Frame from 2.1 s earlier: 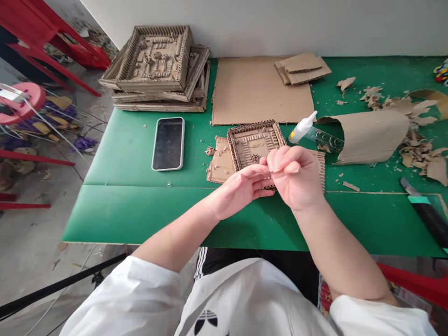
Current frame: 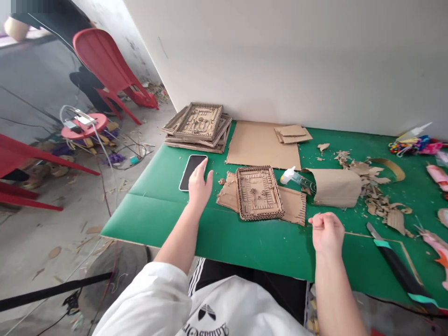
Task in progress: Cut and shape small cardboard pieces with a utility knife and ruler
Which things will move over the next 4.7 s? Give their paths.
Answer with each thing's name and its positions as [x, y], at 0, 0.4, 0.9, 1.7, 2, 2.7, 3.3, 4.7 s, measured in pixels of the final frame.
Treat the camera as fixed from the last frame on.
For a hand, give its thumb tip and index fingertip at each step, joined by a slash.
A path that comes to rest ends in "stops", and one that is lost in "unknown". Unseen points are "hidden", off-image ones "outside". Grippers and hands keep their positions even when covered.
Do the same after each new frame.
left hand: [210, 171]/[208, 160] [204, 173]/[197, 158] [189, 171]/[183, 158] [200, 179]/[199, 159] [194, 176]/[185, 157] [190, 196]/[187, 176] stops
right hand: [324, 211]/[321, 221] [326, 211]/[317, 215] [317, 211]/[316, 205] [316, 211]/[316, 205] [315, 211]/[315, 206] [317, 213]/[318, 216] [317, 212]/[315, 213] [315, 214]/[315, 218]

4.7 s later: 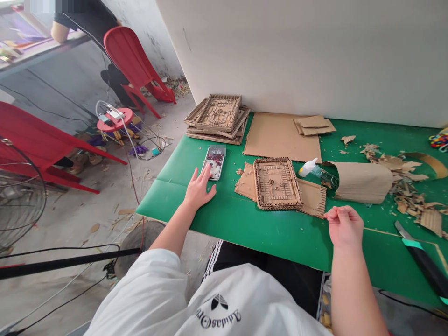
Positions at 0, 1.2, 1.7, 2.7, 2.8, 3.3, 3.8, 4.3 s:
left hand: [213, 184]/[209, 164] [211, 185]/[208, 167] [206, 181]/[200, 168] [201, 154]/[193, 140] [201, 154]/[194, 140] [211, 159]/[207, 140] [213, 158]/[213, 139] [214, 161]/[215, 141]
right hand: [338, 207]/[337, 212] [339, 208]/[338, 211] [337, 206]/[336, 206] [330, 207]/[334, 207] [331, 209]/[336, 211] [333, 206]/[336, 207] [333, 205]/[337, 198] [332, 207]/[340, 200]

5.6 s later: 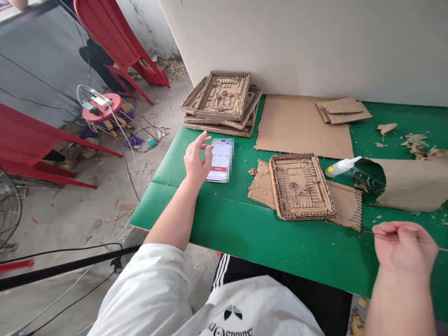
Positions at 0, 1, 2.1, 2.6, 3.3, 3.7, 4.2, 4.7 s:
left hand: [209, 148]/[206, 133] [205, 147]/[206, 134] [207, 147]/[208, 136] [249, 172]/[243, 172] [286, 186]/[277, 187] [279, 178]/[272, 180] stops
right hand: [398, 227]/[398, 229] [397, 217]/[396, 222] [396, 220]/[408, 213] [403, 220]/[404, 220] [417, 221]/[394, 225] [363, 171]/[352, 170] [341, 177]/[334, 168] [339, 178]/[331, 169]

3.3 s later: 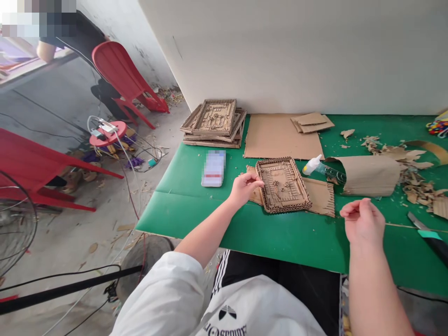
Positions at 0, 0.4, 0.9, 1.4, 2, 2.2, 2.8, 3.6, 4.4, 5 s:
left hand: [266, 182]/[260, 184] [261, 176]/[256, 179] [261, 176]/[256, 179] [262, 178]/[257, 181] [260, 177]/[257, 180] [260, 176]/[256, 179] [260, 177]/[259, 178] [261, 177]/[261, 178] [261, 176]/[258, 172] [260, 175]/[255, 166]
right hand: [363, 198]/[354, 206] [320, 164]/[315, 165] [310, 172]/[305, 166] [308, 173]/[303, 167] [306, 173]/[303, 169] stops

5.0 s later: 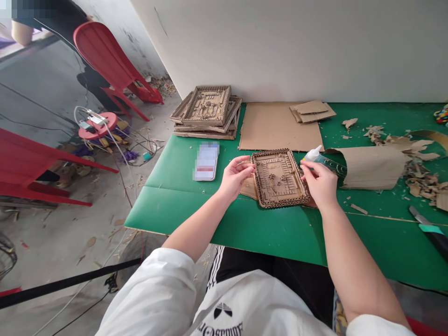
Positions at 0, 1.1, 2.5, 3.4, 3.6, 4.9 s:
left hand: [254, 168]/[249, 158] [270, 192]/[274, 179] [273, 192]/[275, 184] [271, 193]/[272, 181] stops
right hand: [303, 166]/[299, 163] [271, 196]/[272, 187] [271, 198]/[273, 187] [271, 197]/[275, 190] [272, 196]/[275, 190] [272, 199]/[274, 185]

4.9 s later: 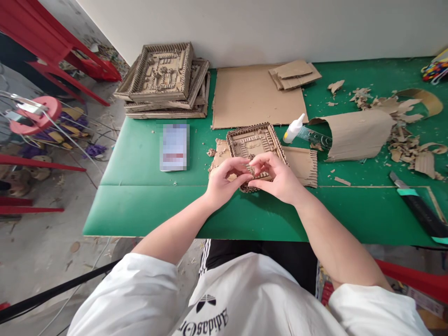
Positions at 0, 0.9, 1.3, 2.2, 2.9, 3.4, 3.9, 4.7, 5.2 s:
square cardboard courtyard model with corrugated walls: [258, 155] [258, 155] [258, 155] [258, 155] [258, 155] [258, 155] [258, 155] [260, 159] [242, 146]
left hand: [251, 177]/[248, 163] [251, 176]/[247, 161] [252, 176]/[248, 160] [253, 174]/[253, 170] [243, 176]/[241, 180] [201, 189]/[222, 195] [203, 197]/[223, 198] [236, 161]/[231, 149] [216, 149]/[203, 138]
right hand: [249, 184]/[251, 167] [248, 180]/[253, 170] [249, 180]/[254, 172] [254, 175]/[261, 163] [277, 179]/[274, 156] [280, 178]/[278, 158] [275, 169]/[278, 155] [281, 149]/[279, 157] [281, 144]/[272, 146]

